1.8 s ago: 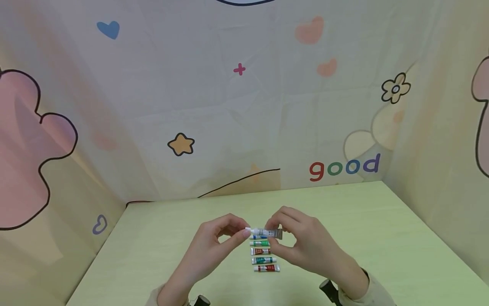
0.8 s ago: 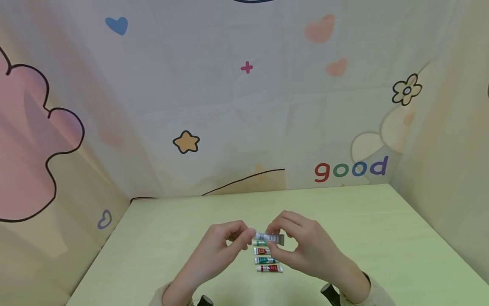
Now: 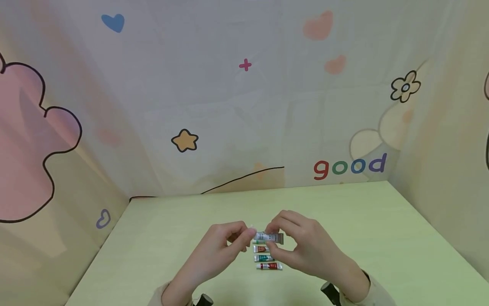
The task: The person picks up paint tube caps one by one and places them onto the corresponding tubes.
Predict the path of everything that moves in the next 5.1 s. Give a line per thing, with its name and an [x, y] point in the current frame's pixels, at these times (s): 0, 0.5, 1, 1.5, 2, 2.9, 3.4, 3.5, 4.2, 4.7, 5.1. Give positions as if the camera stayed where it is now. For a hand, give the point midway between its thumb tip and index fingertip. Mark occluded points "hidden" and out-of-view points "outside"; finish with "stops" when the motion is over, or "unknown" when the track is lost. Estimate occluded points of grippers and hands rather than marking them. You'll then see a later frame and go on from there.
white paint tube: [269, 237] [269, 237] [267, 238] [266, 236] [260, 233] [254, 223] [255, 225] [256, 226] [257, 229] [258, 229] [257, 224]
small white cap: [253, 234] [254, 233] [250, 233] [249, 231] [248, 231] [236, 219] [238, 221] [239, 222] [241, 226] [241, 227] [239, 222]
left hand: [254, 233] [258, 230] [259, 230] [258, 229] [257, 228] [245, 216] [248, 218] [248, 219] [249, 222] [250, 223] [248, 218]
right hand: [269, 234] [269, 232] [268, 234] [268, 233] [265, 232] [265, 225] stops

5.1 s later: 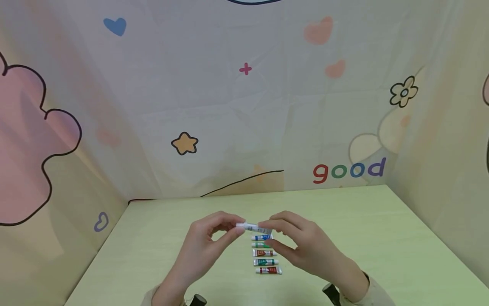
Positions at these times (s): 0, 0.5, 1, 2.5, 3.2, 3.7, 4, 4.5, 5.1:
white paint tube: [257, 228] [254, 226] [257, 228] [261, 227] [260, 216] [265, 217] [266, 219] [265, 227] [261, 229]
small white cap: [239, 225] [238, 223] [241, 226] [246, 227] [250, 218] [256, 218] [257, 219] [256, 227] [253, 229]
left hand: [248, 222] [245, 220] [248, 222] [252, 224] [253, 215] [259, 214] [260, 216] [259, 222] [255, 224]
right hand: [265, 228] [264, 228] [268, 225] [273, 222] [268, 211] [273, 211] [275, 213] [273, 220] [269, 222]

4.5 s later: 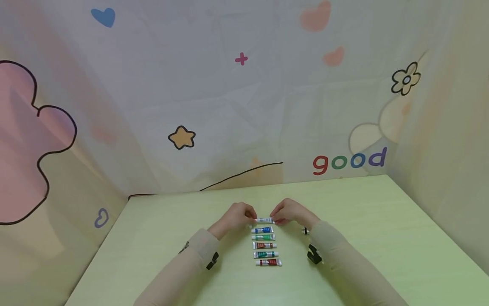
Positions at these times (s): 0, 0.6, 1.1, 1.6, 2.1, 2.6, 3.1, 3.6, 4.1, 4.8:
dark blue paint tube: hidden hidden [313, 228] [313, 228] [313, 228] [311, 229] [311, 230] [311, 229] [320, 205] [314, 162]
small white cap: hidden hidden hidden hidden hidden hidden hidden hidden [228, 213] [206, 164]
left hand: [258, 216] [255, 217] [250, 216] [240, 218] [242, 225] [245, 224] [251, 222] [248, 225] [233, 209] [213, 165]
right hand: [272, 214] [269, 215] [287, 209] [306, 213] [308, 219] [312, 226] [312, 226] [311, 226] [317, 205] [313, 166]

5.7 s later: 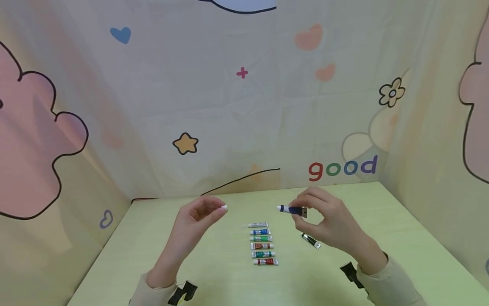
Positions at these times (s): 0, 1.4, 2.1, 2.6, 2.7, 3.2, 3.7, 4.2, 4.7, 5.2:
small white cap: hidden [249, 231] [253, 228] [253, 231] [254, 230] [257, 232] [253, 233] [253, 236] stops

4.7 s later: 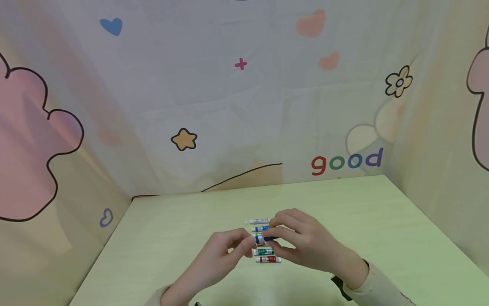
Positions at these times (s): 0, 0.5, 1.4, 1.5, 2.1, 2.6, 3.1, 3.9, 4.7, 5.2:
dark blue paint tube: [267, 239] [268, 235] [260, 213] [259, 211] [254, 194] [254, 191] [255, 197] [259, 211] [259, 215] [259, 216]
small white cap: [253, 241] [253, 238] [249, 213] [249, 211] [243, 196] [243, 193] [245, 198] [249, 211] [250, 216] [250, 217]
left hand: [258, 237] [258, 236] [253, 212] [252, 211] [248, 196] [247, 190] [249, 195] [251, 206] [252, 211] [252, 211]
right hand: [268, 234] [268, 232] [264, 206] [263, 205] [265, 190] [265, 187] [265, 193] [269, 208] stops

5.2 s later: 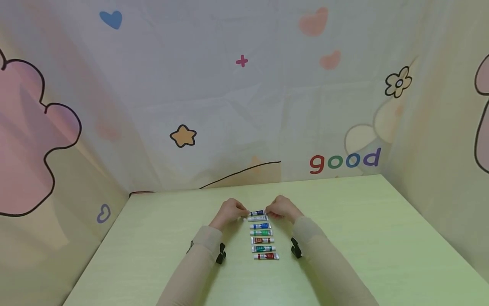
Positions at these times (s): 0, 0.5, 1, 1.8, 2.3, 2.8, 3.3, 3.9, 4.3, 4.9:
left hand: [250, 208] [250, 208] [240, 201] [201, 196] [187, 209] [197, 216] [229, 214] [251, 217] [252, 220] [253, 224]
right hand: [269, 208] [269, 208] [277, 199] [336, 182] [343, 189] [339, 202] [335, 215] [335, 219] [325, 220] [312, 227]

